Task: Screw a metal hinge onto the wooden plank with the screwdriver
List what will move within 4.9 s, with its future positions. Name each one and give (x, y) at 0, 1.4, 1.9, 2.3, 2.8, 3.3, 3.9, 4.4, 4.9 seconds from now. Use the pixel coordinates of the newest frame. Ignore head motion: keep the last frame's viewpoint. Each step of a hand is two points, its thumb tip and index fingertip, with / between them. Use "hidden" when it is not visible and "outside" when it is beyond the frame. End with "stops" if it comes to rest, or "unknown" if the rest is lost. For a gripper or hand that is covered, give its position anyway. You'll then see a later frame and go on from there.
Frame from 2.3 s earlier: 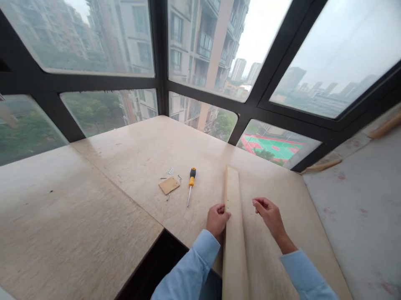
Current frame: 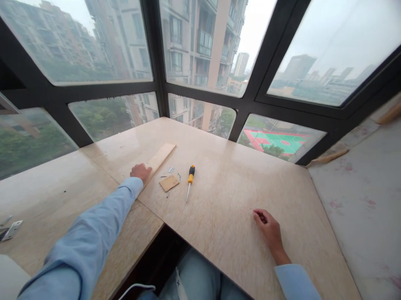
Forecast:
left hand: (150, 168)/(145, 169) (245, 210)/(249, 209) (244, 210)/(249, 209) (244, 211)/(249, 211) (244, 211)/(249, 211) (244, 211)/(249, 212) (242, 215)/(249, 214) (225, 208)/(231, 206) (157, 172)/(151, 164)

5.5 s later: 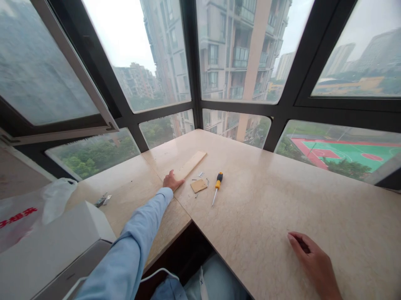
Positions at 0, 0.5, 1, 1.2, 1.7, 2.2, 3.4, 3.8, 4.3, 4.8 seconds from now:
long wooden plank: (180, 174) (179, 170) (219, 175) (251, 188) (307, 228) (310, 249) (325, 275) outside outside outside
left hand: (183, 180)/(173, 170) (184, 175)/(173, 165) (224, 180)/(211, 167) (253, 193)/(236, 176) (308, 240)/(282, 209) (304, 231)/(292, 224) (323, 257)/(320, 255) (352, 292)/(350, 283) (343, 299)/(338, 281) (341, 299)/(331, 284)
right hand: (290, 237)/(289, 237) (289, 237)/(288, 237) (291, 236)/(288, 235) (295, 233)/(291, 233) (314, 233)/(302, 228) (326, 238)/(317, 234) unknown

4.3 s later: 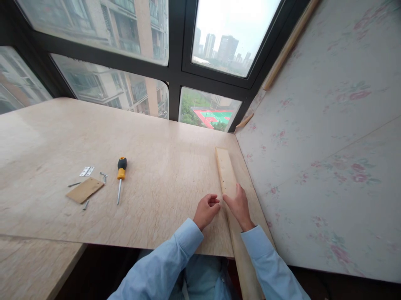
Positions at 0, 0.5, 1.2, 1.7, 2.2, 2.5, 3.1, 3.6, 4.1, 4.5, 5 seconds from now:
long wooden plank: (233, 204) (230, 203) (232, 203) (230, 195) stops
small metal hinge: (86, 171) (86, 171) (86, 171) (86, 171) (86, 171) (85, 174) (88, 175) (86, 173) (85, 167) (134, 159) (191, 168)
left hand: (221, 206)/(218, 198) (220, 209)/(216, 203) (215, 210)/(212, 204) (143, 178)/(145, 175) (80, 179)/(84, 173) (81, 181)/(92, 169) (80, 181)/(97, 168) (85, 181)/(92, 167) (90, 173)/(92, 161) (132, 155)/(132, 154) (186, 167)/(189, 169)
right hand: (226, 194)/(234, 183) (225, 196)/(233, 184) (224, 194)/(230, 186) (224, 195)/(230, 188) (225, 196)/(229, 189) (225, 195)/(230, 189) (224, 195)/(231, 189) (225, 195)/(231, 188) (225, 196)/(230, 189) stops

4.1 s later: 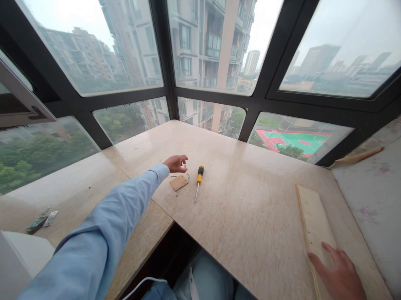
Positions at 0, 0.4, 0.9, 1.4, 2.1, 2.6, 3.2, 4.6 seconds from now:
small metal hinge: (184, 165) (218, 169) (269, 195) (287, 209) (298, 217) (303, 221) (306, 230) (306, 230)
left hand: (187, 170)/(188, 162) (219, 166)/(217, 165) (263, 192)/(265, 194) (282, 207)/(282, 209) (292, 211)/(292, 211) (307, 227)/(298, 218) (310, 230)/(301, 222) (311, 231)/(301, 226)
right hand: (310, 250)/(320, 245) (310, 251)/(316, 243) (311, 252)/(315, 240) (309, 234)/(308, 217) (306, 222)/(296, 216) (316, 233)/(304, 225) (302, 236)/(300, 223) (304, 238)/(304, 225)

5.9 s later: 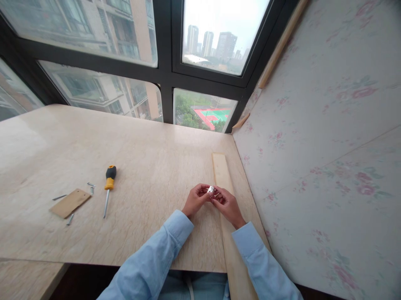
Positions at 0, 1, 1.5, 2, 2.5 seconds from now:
right hand: (212, 199)/(212, 187) (215, 196)/(216, 185) (218, 197)/(217, 182) (219, 194)/(217, 184) (221, 193)/(218, 185)

